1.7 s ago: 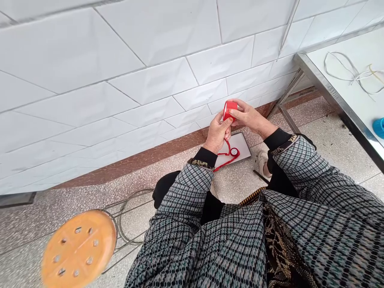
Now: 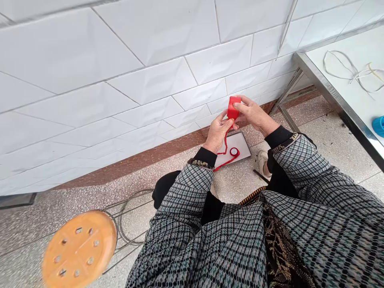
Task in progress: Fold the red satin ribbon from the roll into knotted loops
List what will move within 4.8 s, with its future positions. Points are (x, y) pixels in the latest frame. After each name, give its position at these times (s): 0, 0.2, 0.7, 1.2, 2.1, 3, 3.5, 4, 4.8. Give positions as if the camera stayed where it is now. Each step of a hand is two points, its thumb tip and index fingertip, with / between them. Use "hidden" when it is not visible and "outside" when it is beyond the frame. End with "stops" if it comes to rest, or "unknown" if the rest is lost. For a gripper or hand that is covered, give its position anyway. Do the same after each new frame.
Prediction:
left hand: (237, 116)/(234, 112) (238, 118)/(235, 120) (237, 115)/(233, 123) (237, 120)/(229, 104) (237, 117)/(232, 113) (236, 121)/(233, 123) (237, 120)/(233, 125) (238, 124)/(230, 105) (236, 117)/(233, 113)
right hand: (227, 101)/(231, 101) (230, 96)/(235, 98) (234, 94)/(234, 102) (234, 95)/(232, 112) (232, 96)/(235, 97) (239, 93)/(238, 98) (237, 91)/(237, 102) (233, 97)/(232, 114) (229, 102)/(232, 97)

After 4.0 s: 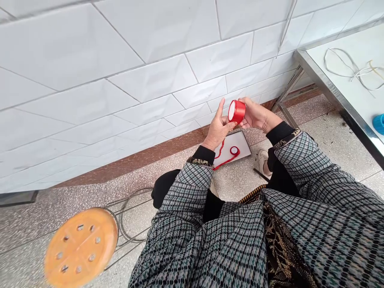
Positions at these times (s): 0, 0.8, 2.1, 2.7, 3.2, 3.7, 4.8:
red satin ribbon roll: (236, 111) (238, 100) (241, 99) (261, 85) (261, 86) (233, 96) (230, 118)
left hand: (239, 122)/(230, 103) (237, 115)/(233, 111) (236, 119)/(228, 129) (220, 132)/(218, 139) unknown
right hand: (233, 95)/(232, 112) (230, 100)/(232, 95) (241, 89)/(240, 97) (263, 68)/(253, 81) (263, 72)/(257, 80) (227, 92)/(229, 89) (225, 105)/(224, 114)

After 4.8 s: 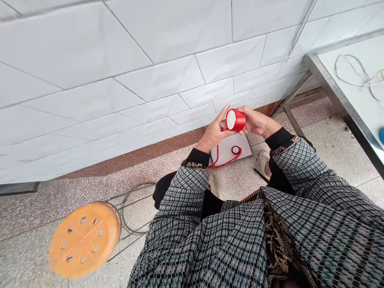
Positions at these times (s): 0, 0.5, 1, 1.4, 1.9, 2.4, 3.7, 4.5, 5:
red satin ribbon roll: (235, 120) (232, 115) (236, 106) (241, 104) (238, 115) (237, 119) (241, 109) (239, 124) (234, 113)
left hand: (238, 131)/(233, 108) (236, 125)/(233, 111) (235, 121)/(232, 113) (238, 123)/(233, 128) (236, 126)/(230, 106) (240, 132)/(234, 109) (237, 124)/(232, 125) (241, 138)/(237, 112) (237, 123)/(233, 109)
right hand: (231, 107)/(230, 116) (234, 109)/(228, 104) (233, 101)/(232, 96) (242, 92)/(239, 101) (235, 103)/(233, 112) (233, 103)/(230, 118) (240, 93)/(236, 109) (233, 104)/(233, 126) (232, 111)/(230, 110)

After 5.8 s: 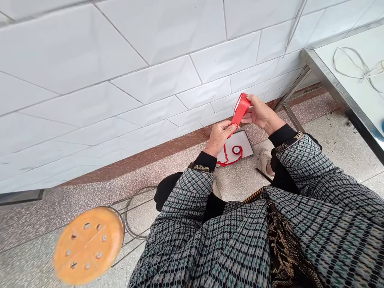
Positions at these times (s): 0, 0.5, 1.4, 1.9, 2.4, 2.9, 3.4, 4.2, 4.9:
red satin ribbon roll: (242, 104) (239, 118) (233, 117) (231, 115) (245, 102) (242, 108) (239, 118) (237, 112) outside
left hand: (241, 124)/(239, 130) (239, 129)/(230, 105) (237, 130)/(230, 108) (236, 126)/(231, 109) (238, 123)/(232, 125) (239, 124)/(235, 128) (240, 127)/(236, 103) (241, 122)/(234, 108) unknown
right hand: (241, 90)/(239, 103) (232, 103)/(233, 117) (232, 101)/(229, 115) (229, 109)/(228, 106) (241, 96)/(246, 99) (241, 96)/(239, 106) (235, 107)/(233, 117) (231, 108)/(235, 105) outside

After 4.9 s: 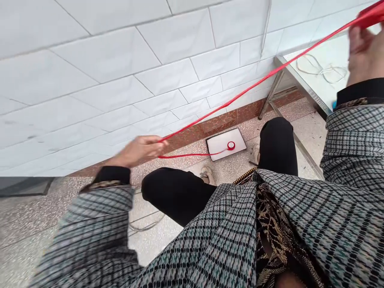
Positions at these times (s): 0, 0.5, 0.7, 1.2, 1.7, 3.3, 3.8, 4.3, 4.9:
red satin ribbon roll: (372, 14) outside outside outside outside outside (231, 51) (218, 83) (223, 88)
right hand: outside/(378, 11) outside outside outside outside outside (221, 55)/(227, 40) (210, 85)/(214, 76) (218, 86)/(221, 87)

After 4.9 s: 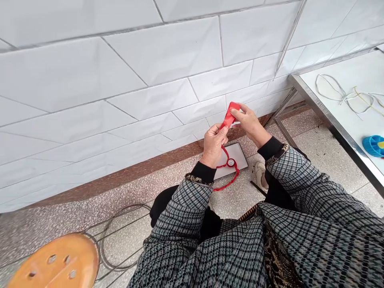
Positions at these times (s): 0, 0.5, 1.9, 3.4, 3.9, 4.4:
red satin ribbon roll: (233, 111) (231, 117) (230, 118) (230, 122) (239, 114) (237, 121)
left hand: (230, 124)/(226, 131) (231, 128)/(226, 135) (233, 130)/(227, 117) (236, 130)/(229, 117) (235, 130)/(231, 135) (236, 134)/(229, 117)
right hand: (228, 109)/(230, 106) (229, 105)/(228, 116) (228, 117)/(227, 112) (227, 119)/(226, 116) (236, 103)/(236, 110) (235, 109)/(232, 118)

